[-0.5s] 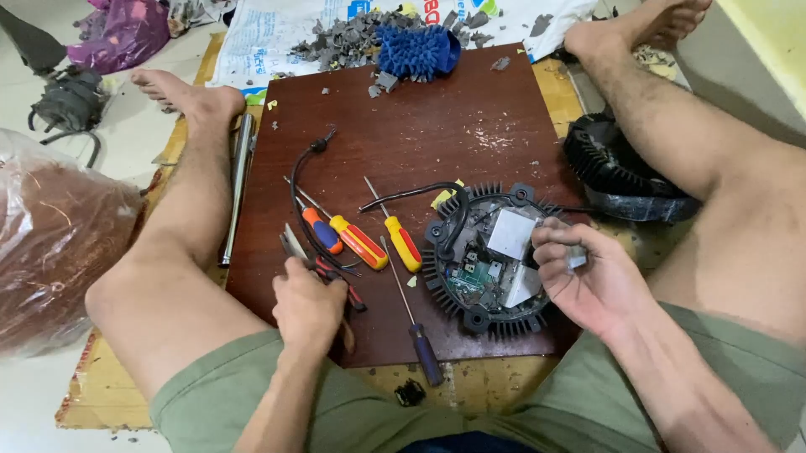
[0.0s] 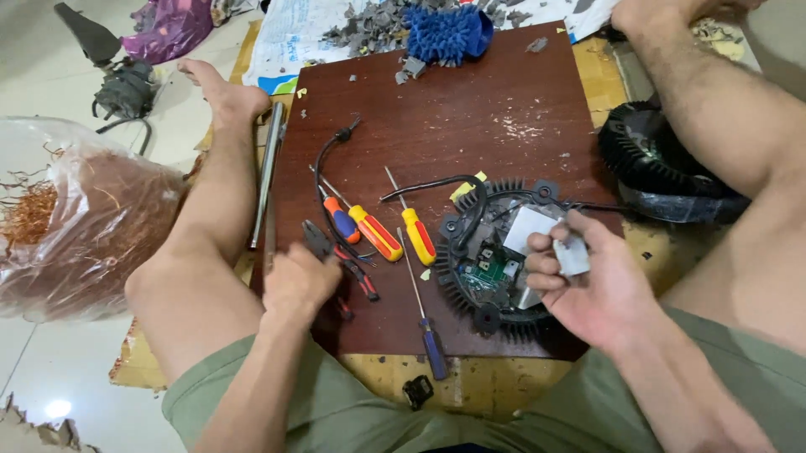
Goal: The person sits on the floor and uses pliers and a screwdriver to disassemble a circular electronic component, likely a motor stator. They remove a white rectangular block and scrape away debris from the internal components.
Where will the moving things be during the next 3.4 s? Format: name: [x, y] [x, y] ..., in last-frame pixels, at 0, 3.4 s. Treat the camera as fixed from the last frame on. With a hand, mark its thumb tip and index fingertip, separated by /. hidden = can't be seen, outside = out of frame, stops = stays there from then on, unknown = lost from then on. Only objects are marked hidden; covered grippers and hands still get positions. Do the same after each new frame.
red and black pliers: [330, 262] [466, 275]
small white rectangular block: [570, 254] [505, 252]
left hand: [253, 103]/[209, 57] [161, 77]/[196, 92]
right hand: [564, 215]/[569, 237] [495, 253]/[490, 262]

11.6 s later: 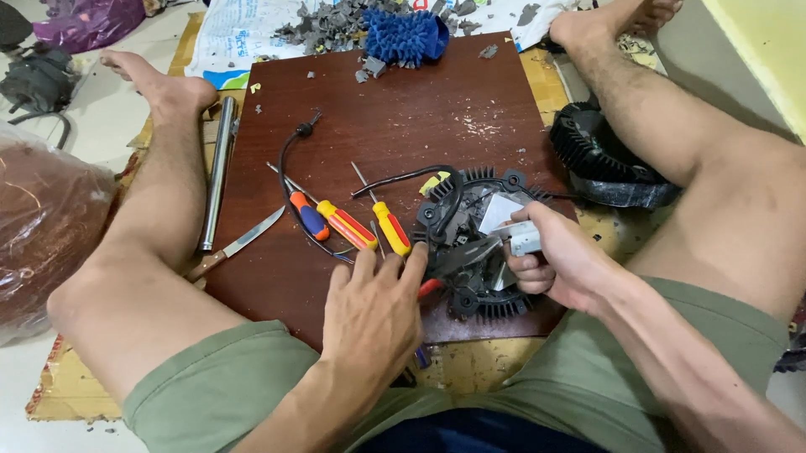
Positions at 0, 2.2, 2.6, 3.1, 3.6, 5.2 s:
red and black pliers: [443, 269] [451, 263] [444, 252] [395, 241] [375, 269] [368, 280]
small white rectangular block: [521, 238] [509, 243] [515, 220] [534, 220] hidden [549, 235]
left hand: [194, 114]/[150, 56] [199, 106]/[146, 51] [192, 117]/[150, 55] [196, 110]/[146, 55] [195, 107]/[147, 51] [209, 37]/[124, 56]
right hand: [516, 222]/[514, 240] [506, 219]/[495, 238] [513, 195]/[496, 222] [531, 180]/[500, 218] [535, 225]/[529, 231] [524, 230]/[525, 240]

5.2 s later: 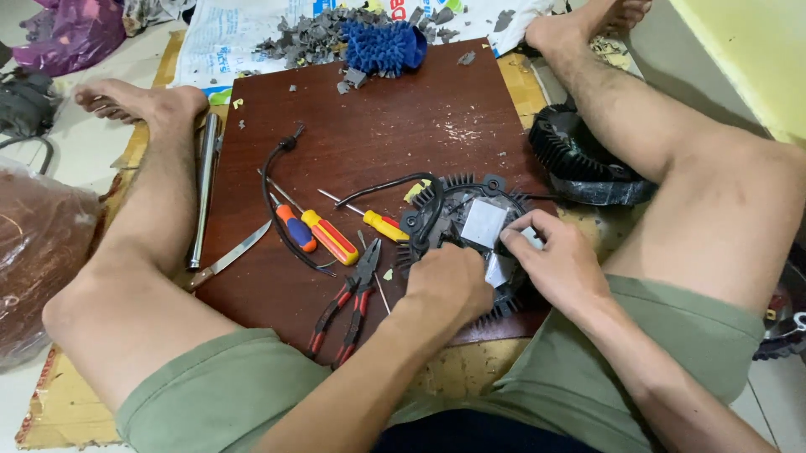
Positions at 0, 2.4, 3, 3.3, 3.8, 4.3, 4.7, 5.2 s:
red and black pliers: [355, 289] [348, 264] [336, 276] [336, 276] [336, 276] [341, 271] [306, 252] [283, 257]
small white rectangular block: [531, 237] [565, 127] stops
round black finned electronic housing: [472, 244] [465, 199] [468, 212] [469, 225] stops
dark blue handled screwdriver: [383, 299] [383, 299] [383, 299] [383, 299] [383, 299] [383, 299] [383, 299] [341, 289]
yellow and red screwdriver: [330, 238] [330, 238] [330, 238] [330, 238] [330, 238] [330, 238] [299, 221] [303, 215]
left hand: [187, 54]/[102, 77] [114, 32]/[100, 80] [202, 107]/[117, 69] [132, 71]/[103, 83] [197, 100]/[112, 62] [200, 105]/[117, 65] [196, 93]/[111, 64] [131, 72]/[101, 82]
right hand: [508, 233]/[509, 242] [502, 172]/[528, 190] [502, 189]/[545, 196] [495, 197]/[547, 200] [498, 197]/[544, 202] [504, 192]/[521, 189] [507, 193]/[522, 178] [509, 192]/[524, 181]

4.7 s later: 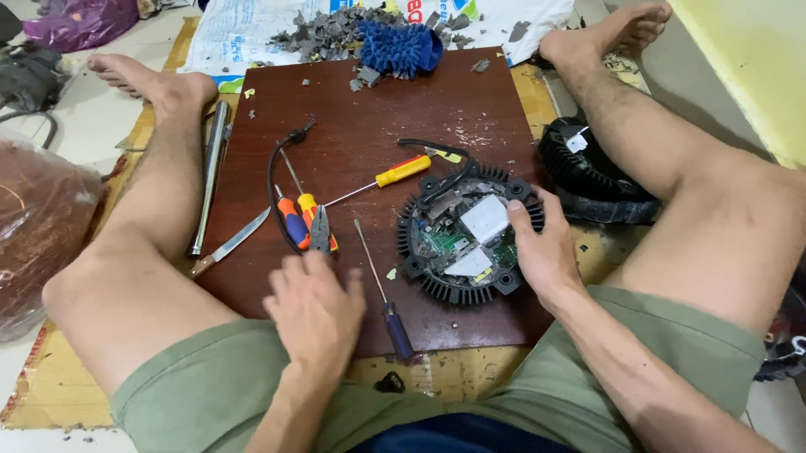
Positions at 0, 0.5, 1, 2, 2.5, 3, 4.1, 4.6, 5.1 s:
red and black pliers: [321, 247] [305, 250] [305, 250] [305, 250] [305, 250] [305, 250] [305, 250] [305, 242] [400, 234]
round black finned electronic housing: [467, 234] [471, 233] [468, 234] [459, 217] [459, 208] [465, 207] stops
dark blue handled screwdriver: [390, 310] [371, 285] [386, 314] [406, 270] [381, 237] [385, 251] [340, 282] [373, 325] [373, 325]
left hand: [211, 82]/[129, 47] [149, 56]/[117, 63] [212, 86]/[129, 46] [208, 104]/[132, 53] [197, 89]/[126, 42] [204, 88]/[119, 46] [133, 63]/[115, 68] [185, 38]/[117, 48] [212, 93]/[129, 49]
right hand: [518, 203]/[533, 190] [520, 203]/[534, 193] [518, 203]/[528, 191] [485, 185]/[532, 178] [452, 167]/[482, 143] [451, 167]/[478, 141] [452, 165]/[491, 147] stops

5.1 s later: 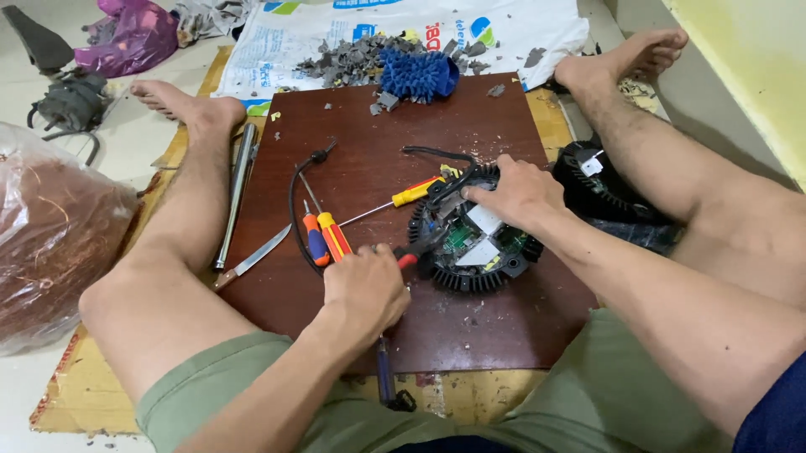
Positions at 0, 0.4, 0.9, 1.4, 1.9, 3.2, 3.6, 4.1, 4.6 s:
red and black pliers: [411, 257] [412, 250] [417, 246] [437, 268] [411, 242] [405, 249] [404, 232] [363, 233] [391, 250]
round black finned electronic housing: [476, 228] [475, 230] [476, 229] [479, 238] [452, 233] [447, 234] [448, 231] [449, 234] [441, 230]
left hand: [238, 118]/[165, 78] [240, 112]/[167, 74] [246, 75]/[161, 73] [243, 119]/[168, 77] [292, 179]/[252, 154] [421, 248]/[404, 255] [381, 243]/[376, 222] [365, 258]/[359, 268] [382, 284]/[384, 282]
right hand: [464, 188]/[501, 168] [464, 187]/[501, 169] [471, 184]/[498, 170] [487, 181]/[511, 179] [486, 188]/[510, 196] [476, 189]/[492, 188] [474, 187]/[489, 190] [470, 188]/[482, 188] [451, 219]/[440, 192]

